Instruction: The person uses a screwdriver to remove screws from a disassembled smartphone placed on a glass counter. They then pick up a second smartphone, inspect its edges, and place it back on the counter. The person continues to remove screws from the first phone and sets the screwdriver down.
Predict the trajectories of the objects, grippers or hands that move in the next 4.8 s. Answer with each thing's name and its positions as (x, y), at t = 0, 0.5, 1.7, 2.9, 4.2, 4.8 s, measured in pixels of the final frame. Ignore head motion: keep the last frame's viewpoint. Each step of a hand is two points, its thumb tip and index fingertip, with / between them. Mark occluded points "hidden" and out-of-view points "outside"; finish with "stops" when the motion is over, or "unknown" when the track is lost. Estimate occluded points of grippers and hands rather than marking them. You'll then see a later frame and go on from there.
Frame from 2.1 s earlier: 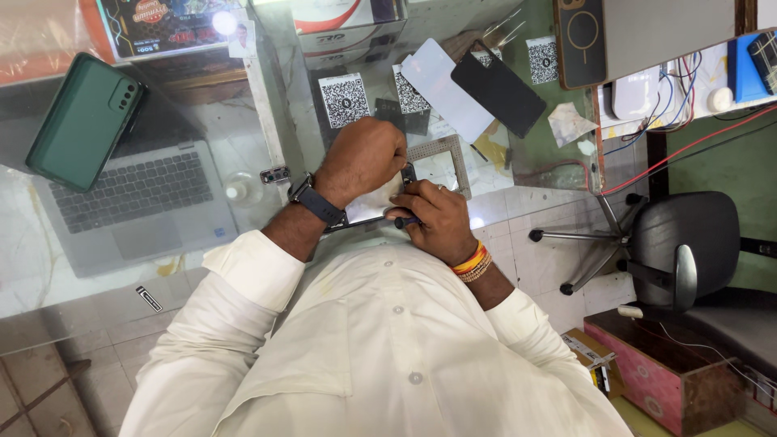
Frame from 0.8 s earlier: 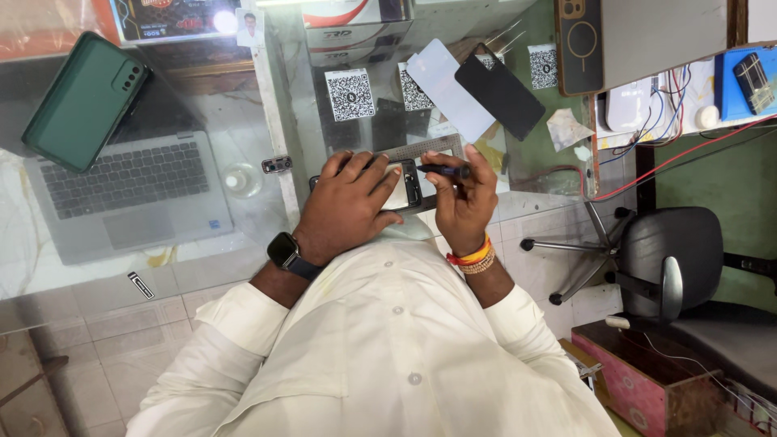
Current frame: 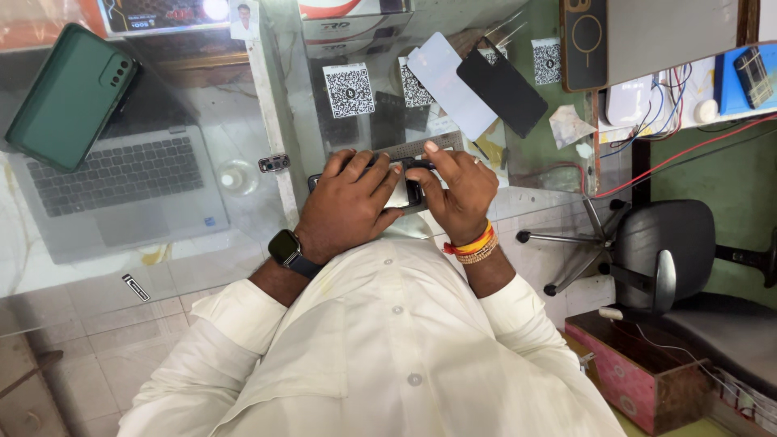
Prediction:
left hand: (400, 214)/(395, 167) (402, 213)/(396, 168) (403, 211)/(398, 166) (401, 213)/(397, 166) (389, 179)/(370, 112) (328, 65)/outside
right hand: (409, 170)/(429, 144) (419, 168)/(413, 147) (430, 161)/(420, 148) (427, 162)/(428, 137) (410, 162)/(413, 141) (417, 163)/(417, 145)

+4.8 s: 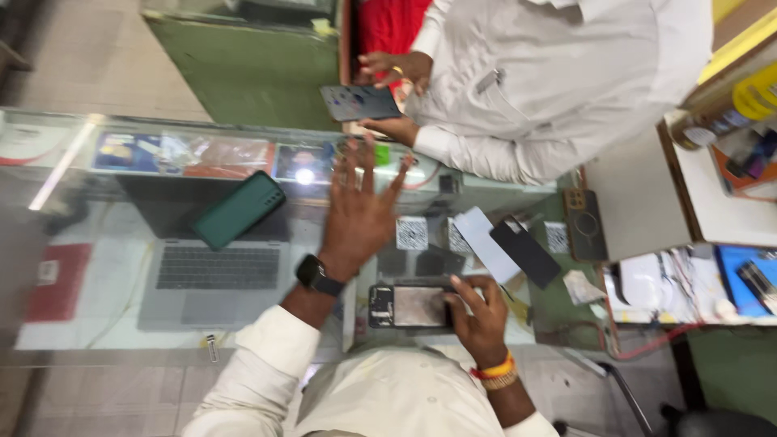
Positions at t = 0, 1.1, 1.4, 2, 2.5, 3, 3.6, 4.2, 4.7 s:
small dark precision screwdriver: (453, 293) (485, 293) (499, 313) (441, 339) (465, 264) (490, 317) (473, 308) (467, 306) (451, 294)
left hand: (401, 214)/(399, 152) (439, 294)/(441, 290) (440, 292)/(439, 292) (441, 295)/(445, 290) (474, 304)/(482, 292) (422, 332)/(427, 303) (418, 345)/(429, 295) (419, 348)/(430, 295) (421, 339)/(432, 295)
right hand: (454, 294)/(456, 276) (479, 299)/(506, 274) (490, 317)/(524, 297) (431, 333)/(440, 316) (461, 249)/(455, 196) (479, 313)/(485, 304) (466, 311)/(491, 290) (460, 307)/(478, 288) (463, 306)/(454, 288)

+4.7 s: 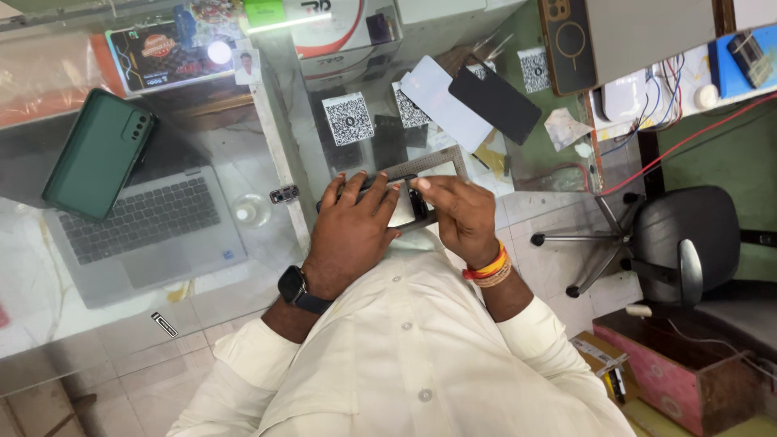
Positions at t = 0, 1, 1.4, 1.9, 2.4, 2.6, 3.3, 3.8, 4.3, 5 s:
small dark precision screwdriver: (416, 185) (412, 187) (415, 186) (425, 185) (433, 183) (430, 185) (428, 188) stops
left hand: (396, 236)/(395, 187) (394, 235)/(397, 183) (285, 82)/(302, 56) outside outside outside outside (303, 23)/(302, 15) (303, 25)/(305, 18) (305, 29)/(310, 23)
right hand: (433, 192)/(418, 179) (424, 189)/(413, 173) (416, 190)/(407, 176) (423, 190)/(424, 173) (428, 187)/(432, 171) (427, 188)/(431, 173) (426, 191)/(429, 176) (424, 192)/(427, 177) stops

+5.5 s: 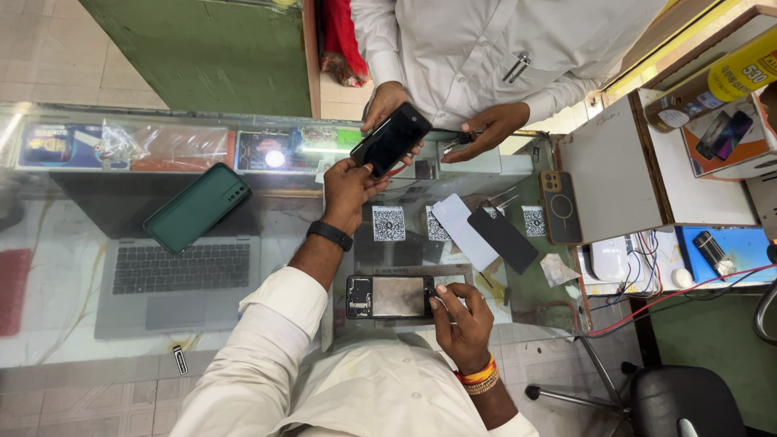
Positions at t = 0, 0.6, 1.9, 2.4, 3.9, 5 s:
small dark precision screwdriver: (437, 294) (438, 296) (452, 288) (460, 296) (459, 304) (445, 295)
intact black smartphone: (391, 141) (413, 175) stops
left hand: (374, 156)/(376, 154) (389, 179)/(396, 183) (413, 308)/(416, 290) (425, 287)/(425, 284) (423, 273)/(431, 260) (362, 92)/(365, 91)
right hand: (432, 299)/(440, 285) (430, 301)/(441, 286) (447, 291)/(468, 269) (454, 299)/(481, 277) (452, 305)/(477, 288) (441, 298)/(450, 282)

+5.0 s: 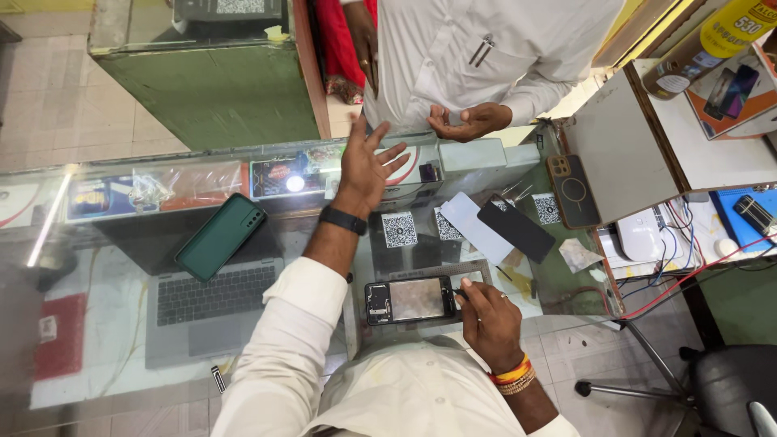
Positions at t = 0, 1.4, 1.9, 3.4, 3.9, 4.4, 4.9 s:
intact black smartphone: (371, 75) (371, 75) (371, 75) (414, 184) stops
left hand: (354, 108)/(362, 106) (413, 269)/(420, 218) (398, 279)/(393, 240) (422, 193)/(394, 146) (431, 244)/(416, 213) (418, 326)/(410, 285) (414, 329)/(408, 286)
right hand: (461, 296)/(465, 279) (461, 306)/(476, 285) (468, 304)/(483, 283) (467, 304)/(486, 282) (477, 298)/(477, 286) (476, 299)/(493, 274) (470, 299)/(485, 276)

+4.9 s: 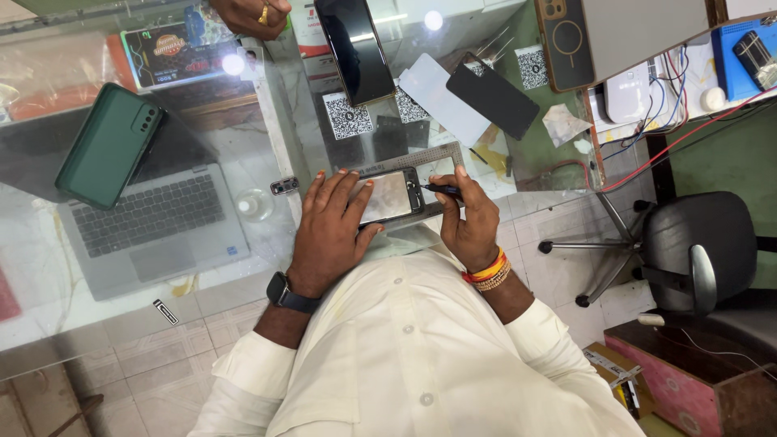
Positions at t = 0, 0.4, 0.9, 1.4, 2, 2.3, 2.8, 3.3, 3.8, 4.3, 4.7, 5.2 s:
small dark precision screwdriver: (443, 188) (442, 188) (431, 190) (426, 180) (426, 178) (426, 179) (422, 177) (429, 177) (446, 173) (470, 173) (457, 197) (447, 193)
left hand: (381, 229)/(369, 183) (382, 228)/(367, 181) (382, 228)/(367, 182) (385, 229)/(367, 180) (382, 226)/(367, 180) (381, 227)/(366, 179) (381, 224)/(366, 180) (381, 226)/(367, 180) (402, 199)/(402, 182) (429, 181)/(427, 184) (407, 189)/(408, 179) (384, 227)/(379, 183)
right hand: (440, 191)/(457, 164) (441, 189)/(454, 164) (416, 200)/(433, 170) (432, 176)/(420, 159) (431, 175)/(422, 156) (434, 179)/(424, 161) (422, 181)/(418, 163) (416, 191)/(430, 155) (443, 174)/(458, 143) (464, 176)/(492, 146) (450, 200)/(475, 171) (441, 196)/(461, 170)

